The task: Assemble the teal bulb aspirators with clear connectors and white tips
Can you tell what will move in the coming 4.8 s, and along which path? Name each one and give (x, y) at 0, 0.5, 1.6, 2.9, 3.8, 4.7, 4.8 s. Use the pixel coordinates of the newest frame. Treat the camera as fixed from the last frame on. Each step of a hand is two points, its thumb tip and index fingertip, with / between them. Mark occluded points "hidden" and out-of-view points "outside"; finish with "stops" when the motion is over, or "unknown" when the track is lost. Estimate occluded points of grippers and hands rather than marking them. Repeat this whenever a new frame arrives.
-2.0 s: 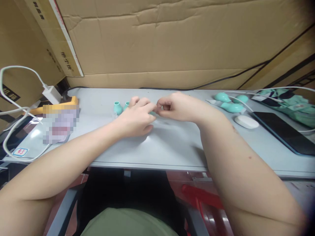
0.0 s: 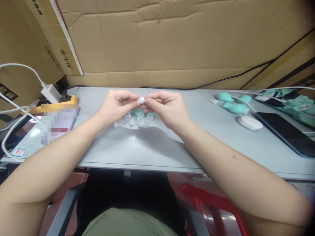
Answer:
white aspirator tip: (142, 100) (142, 102) (145, 105) (149, 113) (144, 104) (142, 100) (141, 99)
left hand: (148, 103)/(143, 101) (148, 106)/(143, 103) (149, 108)/(146, 108) (141, 124)/(143, 122) (146, 102)/(138, 102) (145, 99)/(133, 101) (144, 98)/(132, 100)
right hand: (142, 100)/(144, 100) (143, 101)/(146, 103) (142, 106)/(145, 104) (149, 111)/(150, 108) (144, 107)/(145, 102) (141, 99)/(146, 102) (141, 99)/(145, 103)

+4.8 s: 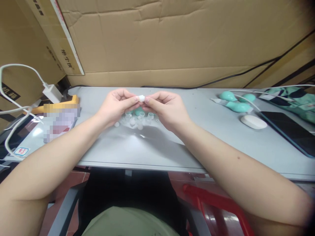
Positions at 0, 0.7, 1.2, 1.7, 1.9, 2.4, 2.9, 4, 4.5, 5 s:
left hand: (145, 97)/(132, 99) (147, 96)/(135, 99) (150, 98)/(136, 101) (149, 97)/(136, 100) (148, 102)/(138, 103) (140, 118)/(139, 121) (137, 120)/(139, 121) (141, 108)/(142, 106) (140, 109)/(140, 109) (141, 108)/(140, 109)
right hand: (141, 98)/(145, 102) (143, 98)/(144, 98) (144, 99)/(147, 99) (145, 99)/(146, 96) (146, 102)/(149, 101) (160, 116)/(157, 116) (145, 116)/(143, 117) (145, 105)/(146, 108) (148, 106)/(147, 109) (147, 107)/(147, 110)

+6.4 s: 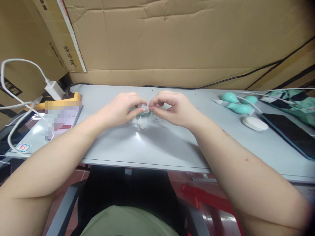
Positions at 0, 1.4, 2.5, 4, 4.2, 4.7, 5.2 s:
left hand: (144, 109)/(146, 109) (138, 106)/(140, 104) (134, 119)/(136, 119) (152, 102)/(143, 98) (152, 100)/(144, 94) (150, 100)/(144, 97) (147, 103)/(144, 104)
right hand: (150, 109)/(151, 111) (150, 115)/(150, 117) (155, 123)/(162, 118) (146, 100)/(145, 102) (146, 99)/(146, 102) (148, 98)/(150, 100) (148, 105)/(147, 105)

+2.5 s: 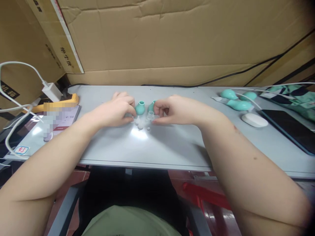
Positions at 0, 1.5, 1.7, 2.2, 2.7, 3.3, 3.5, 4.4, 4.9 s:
white aspirator tip: hidden (143, 99) (143, 98) (143, 98) (143, 101) (138, 120) (138, 120) hidden hidden
left hand: (132, 119)/(134, 119) (149, 101)/(140, 97) (149, 99)/(142, 94) (147, 100)/(142, 96) (145, 103)/(142, 103) (131, 121)/(135, 121) (127, 113)/(131, 113) (144, 103)/(141, 99) (147, 100)/(142, 98)
right hand: (153, 122)/(161, 117) (144, 99)/(143, 101) (144, 98)/(144, 101) (144, 98)/(148, 99) (146, 104)/(145, 104) (144, 117)/(141, 120) (144, 114)/(140, 117) (143, 103)/(142, 105) (142, 101)/(146, 105)

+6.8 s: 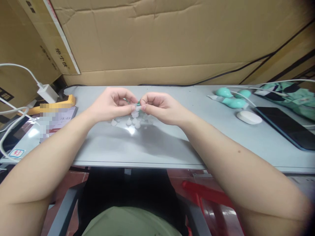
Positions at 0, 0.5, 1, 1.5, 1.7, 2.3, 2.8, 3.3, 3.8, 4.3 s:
white aspirator tip: hidden hidden hidden hidden (138, 110) (136, 118) (136, 119) (136, 119) hidden hidden
clear plastic connector: (135, 113) (128, 110) hidden hidden hidden hidden (126, 113) stops
left hand: (139, 109)/(136, 104) (126, 110)/(128, 109) (126, 115)/(125, 116) (129, 112)/(129, 113) (130, 110)/(131, 110) (128, 103)/(130, 105) (125, 98)/(126, 98) (115, 118)/(116, 115) (114, 122)/(115, 119) (106, 121)/(105, 123)
right hand: (136, 109)/(145, 110) (146, 113)/(146, 115) (142, 115)/(141, 117) (137, 115)/(136, 120) (140, 104)/(141, 109) (137, 113)/(138, 116) (149, 95)/(150, 102) (137, 107)/(137, 112) (124, 116)/(122, 120) (121, 118)/(122, 125)

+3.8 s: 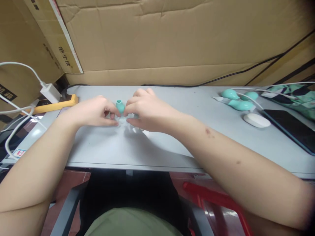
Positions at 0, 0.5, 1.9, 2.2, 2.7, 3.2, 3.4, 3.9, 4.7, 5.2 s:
white aspirator tip: hidden hidden (130, 97) (131, 96) (131, 95) (129, 97) (130, 98) (129, 103) (129, 107) (115, 102)
left hand: (118, 123)/(119, 121) (110, 122)/(109, 125) (129, 94)/(124, 96) (130, 93)/(127, 97) (131, 93)/(126, 96) (131, 96)/(129, 94) (134, 98)/(131, 95) (134, 105)/(129, 99) (132, 110)/(128, 104) (118, 107)/(117, 105)
right hand: (128, 118)/(126, 121) (125, 120)/(126, 126) (132, 100)/(135, 99) (132, 98)/(136, 96) (131, 94)/(136, 96) (129, 99)/(135, 99) (130, 100)/(134, 96) (129, 106)/(132, 102) (128, 109)/(134, 107) (124, 109)/(124, 112)

